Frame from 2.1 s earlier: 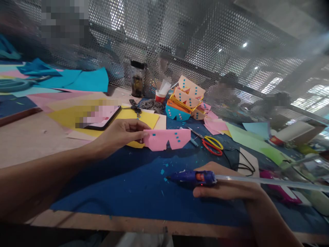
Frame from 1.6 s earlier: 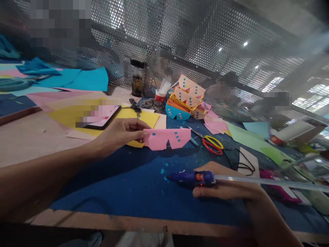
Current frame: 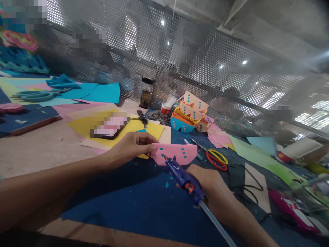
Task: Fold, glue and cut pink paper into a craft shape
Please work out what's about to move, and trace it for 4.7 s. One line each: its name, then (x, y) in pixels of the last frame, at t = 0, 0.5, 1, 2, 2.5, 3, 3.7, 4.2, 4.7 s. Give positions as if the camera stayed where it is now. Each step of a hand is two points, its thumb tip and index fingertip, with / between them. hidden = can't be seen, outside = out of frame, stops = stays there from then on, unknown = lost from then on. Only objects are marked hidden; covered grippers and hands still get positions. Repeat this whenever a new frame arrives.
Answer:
right hand: (189, 191)/(184, 186) (188, 189)/(185, 186) (185, 186)/(185, 185) (184, 186)/(183, 185) (183, 184)/(184, 185) (187, 186)/(188, 187) stops

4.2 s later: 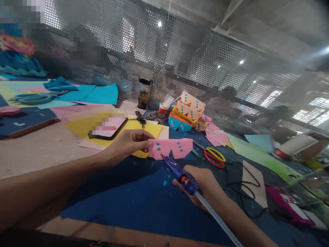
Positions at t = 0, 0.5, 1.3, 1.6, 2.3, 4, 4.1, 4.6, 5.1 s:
blue hot glue gun: (181, 175) (181, 175) (180, 175) (180, 175) (180, 176) (227, 190) (227, 195) (224, 204) (221, 203)
right hand: (183, 184)/(186, 185) (183, 184)/(186, 185) (185, 185)/(186, 185) (186, 186)/(187, 187) (186, 186)/(188, 188) (214, 202)/(216, 205) (217, 211)/(219, 211) (219, 220)/(228, 222) (217, 219)/(228, 221)

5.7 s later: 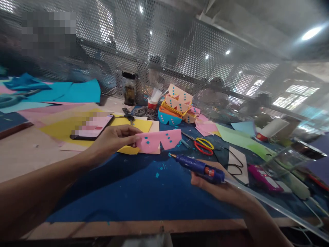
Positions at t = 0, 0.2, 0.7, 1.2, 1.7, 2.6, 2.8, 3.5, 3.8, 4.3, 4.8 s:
blue hot glue gun: (202, 169) (178, 163) (167, 166) (167, 166) (167, 164) (159, 170) (158, 169) (161, 169) (159, 170) (160, 172) (160, 173)
right hand: (191, 179)/(196, 180) (172, 170)/(183, 172) (163, 171)/(175, 175) (163, 172)/(172, 175) (164, 169)/(175, 176) (157, 171)/(166, 180) (156, 171)/(166, 180) (158, 170)/(167, 179) (155, 172)/(166, 181) stops

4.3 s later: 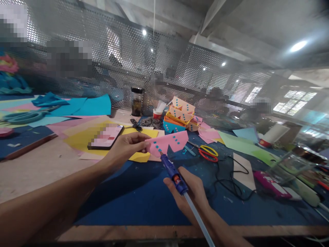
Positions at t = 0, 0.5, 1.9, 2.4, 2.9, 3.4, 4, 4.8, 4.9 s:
pink paper cutout with blue dots: (168, 142) (168, 143) (168, 145) (170, 147) (173, 151) (173, 150) (171, 142) (173, 145) (173, 145)
blue hot glue gun: (174, 174) (175, 175) (212, 173) (208, 174) (214, 188) stops
left hand: (154, 143)/(152, 141) (153, 144)/(152, 141) (153, 143)/(152, 141) (154, 148)/(154, 141) (156, 151)/(156, 143) (155, 152)/(156, 143) (154, 150)/(154, 141) (154, 154)/(156, 145) (155, 154)/(156, 145)
right hand: (167, 178)/(178, 187) (168, 178)/(178, 187) (214, 179)/(213, 168) (215, 181)/(209, 168) (199, 153)/(198, 141) (201, 152)/(197, 153) (168, 159)/(170, 154) (163, 158)/(165, 156) (163, 158)/(165, 156)

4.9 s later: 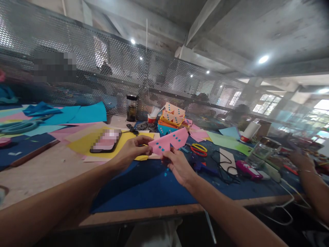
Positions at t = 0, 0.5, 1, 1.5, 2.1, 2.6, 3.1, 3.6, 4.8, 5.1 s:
pink paper cutout with blue dots: (169, 142) (168, 143) (168, 142) (168, 141) (169, 143) (169, 143) (166, 142) (169, 150) stops
right hand: (161, 152)/(163, 152) (161, 153)/(163, 153) (161, 153)/(162, 152) (164, 153)/(166, 152) (162, 151)/(165, 152) (162, 151)/(165, 152) (170, 158)/(170, 165) (192, 144)/(188, 144) (187, 142)/(184, 143) (184, 143)/(182, 144)

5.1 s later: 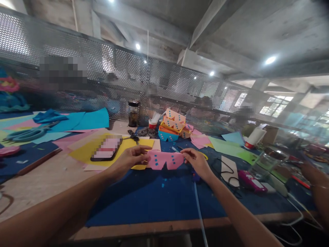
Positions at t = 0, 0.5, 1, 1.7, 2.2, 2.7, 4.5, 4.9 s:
pink paper cutout with blue dots: (165, 160) (165, 159) (173, 138) (181, 132) (188, 131) (181, 120) (180, 116) (186, 111)
left hand: (150, 156)/(152, 149) (149, 153)/(149, 148) (152, 157)/(151, 157) (153, 160)/(152, 162) stops
right hand: (183, 153)/(181, 153) (182, 154)/(181, 156) (188, 138)/(187, 140) (192, 133)/(192, 130) (198, 131)/(198, 129) (195, 123)/(195, 121) (191, 114)/(191, 112) (194, 112)/(195, 110)

